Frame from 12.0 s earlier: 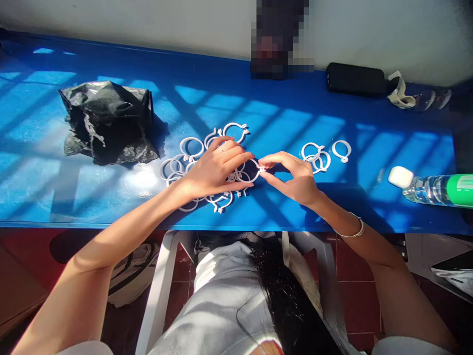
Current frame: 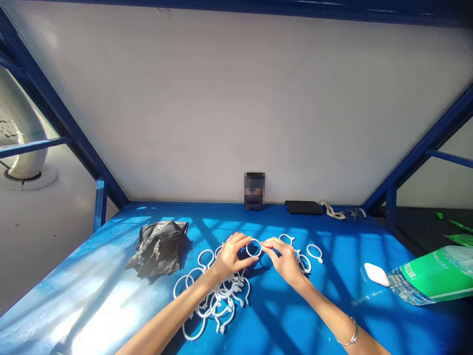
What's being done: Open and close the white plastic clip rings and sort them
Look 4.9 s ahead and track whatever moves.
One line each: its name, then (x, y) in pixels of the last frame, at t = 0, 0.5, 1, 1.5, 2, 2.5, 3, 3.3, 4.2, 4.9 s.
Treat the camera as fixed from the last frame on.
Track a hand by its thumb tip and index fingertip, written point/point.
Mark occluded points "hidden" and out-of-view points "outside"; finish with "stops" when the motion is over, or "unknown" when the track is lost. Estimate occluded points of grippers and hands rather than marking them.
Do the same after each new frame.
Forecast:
white plastic clip ring: (253, 248) (272, 230) (275, 243) stops
white plastic clip ring: hidden hidden (224, 245) (249, 259) (250, 262) (252, 248) (253, 251) (253, 250) (279, 243) (276, 243)
white plastic clip ring: hidden hidden hidden hidden hidden hidden hidden hidden (230, 246) (249, 257)
left hand: (259, 258)/(256, 243) (229, 233)/(228, 233) (224, 239)/(225, 243) (249, 250)/(251, 254) (252, 252)/(254, 256) (255, 260)/(256, 239) (257, 262)/(256, 243) (255, 260)/(254, 241) (228, 239)/(228, 243) (248, 248)/(248, 251)
right hand: (264, 245)/(261, 249) (282, 228)/(280, 230) (282, 234)/(280, 237) (256, 256)/(250, 252) (256, 252)/(254, 254) (261, 248)/(259, 246) (264, 248)/(261, 254) (265, 246)/(262, 252) (278, 233)/(275, 238) (258, 254)/(253, 254)

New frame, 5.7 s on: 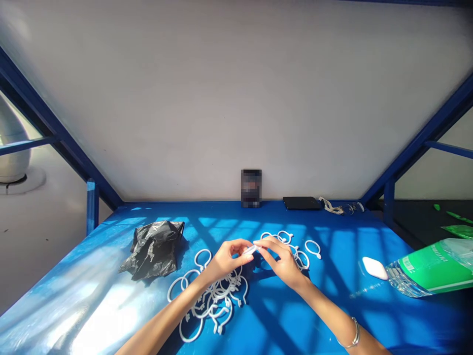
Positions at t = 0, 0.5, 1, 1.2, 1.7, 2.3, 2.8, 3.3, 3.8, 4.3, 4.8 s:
white plastic clip ring: (249, 251) (250, 249) (248, 250) (248, 252) (250, 253) (280, 240) hidden hidden hidden hidden hidden
white plastic clip ring: (203, 258) (203, 258) (203, 258) (203, 258) (203, 258) (203, 258) (221, 236) (252, 245) (251, 250) (251, 255) (279, 237)
left hand: (254, 255)/(254, 250) (259, 264)/(254, 239) (254, 259)/(252, 243) (255, 261)/(252, 244) (257, 263)/(253, 245) (202, 245)/(203, 243) (213, 232)/(215, 235) (249, 243)/(246, 246) (260, 262)/(254, 241) (260, 261)/(251, 248) (233, 286)/(237, 240)
right hand: (260, 249)/(253, 246) (261, 247)/(256, 249) (259, 248)/(255, 248) (260, 249)/(257, 251) (260, 248)/(258, 254) (282, 231)/(282, 235) (270, 236)/(267, 239) (261, 246)/(260, 247) (260, 247)/(260, 250) (261, 248)/(262, 254) (276, 228)/(277, 233)

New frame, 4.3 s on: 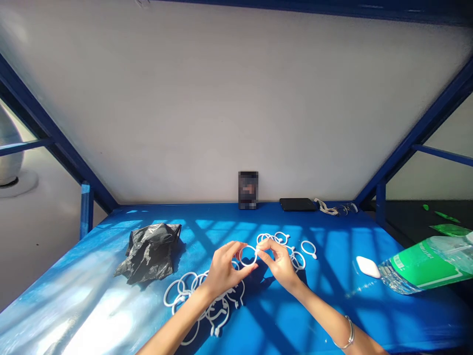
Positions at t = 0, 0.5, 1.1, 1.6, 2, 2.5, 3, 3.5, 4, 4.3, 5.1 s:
white plastic clip ring: (248, 255) (276, 237) hidden hidden hidden hidden hidden hidden hidden hidden hidden
pile of white clip rings: (207, 303) (207, 303) (210, 293) (226, 272) (230, 269) stops
white plastic clip ring: hidden hidden hidden hidden (244, 247) (236, 245) (244, 249) (245, 251) (247, 257) (261, 234) (282, 237)
left hand: (257, 262)/(248, 250) (230, 288)/(234, 242) (211, 339)/(214, 283) (229, 296)/(233, 259) (242, 244)/(244, 236) (234, 237)/(237, 239) (241, 244)/(244, 245) (251, 260)/(247, 243) (253, 266)/(243, 253) (229, 243)/(229, 235) (207, 249)/(206, 253)
right hand: (257, 249)/(259, 255) (273, 229)/(274, 234) (262, 243)/(255, 242) (246, 261)/(233, 262) (251, 254)/(241, 252) (252, 254)/(244, 249) (252, 253)/(251, 248) (255, 249)/(253, 250) (258, 252)/(255, 258) (270, 234)/(267, 237) (283, 231)/(282, 237)

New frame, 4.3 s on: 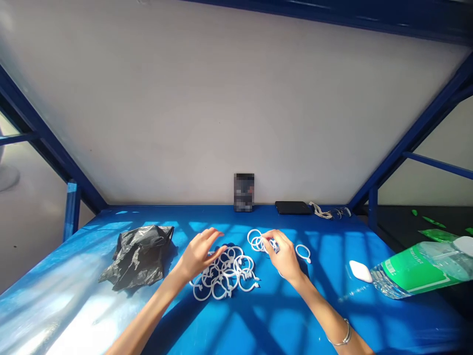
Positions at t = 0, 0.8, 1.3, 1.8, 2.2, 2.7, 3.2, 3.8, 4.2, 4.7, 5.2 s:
white plastic clip ring: (256, 238) (277, 241) hidden hidden hidden hidden hidden hidden hidden hidden hidden
white plastic clip ring: hidden (202, 259) (206, 246) (248, 247) (245, 252) (245, 257) (247, 254) (276, 243) (272, 242) hidden hidden
white plastic clip ring: hidden hidden hidden (199, 255) (199, 255) (199, 255) (199, 255) (198, 255) (199, 254) (229, 252) (239, 256)
left hand: (223, 247)/(223, 238) (200, 253)/(199, 257) (209, 240)/(203, 245) (248, 242)/(239, 250) (254, 261)/(250, 238) (251, 264)/(252, 245) (247, 265)/(247, 238) (197, 253)/(198, 253) (190, 251)/(197, 249) (225, 251)/(225, 254) (239, 253)/(242, 250)
right hand: (265, 238)/(262, 241) (278, 234)/(277, 240) (264, 245)/(260, 249) (255, 255)/(249, 249) (256, 250)/(251, 246) (257, 253)/(253, 254) (261, 251)/(259, 256) (278, 236)/(277, 240) (276, 231)/(274, 236) (250, 261)/(242, 246) (250, 265)/(237, 264)

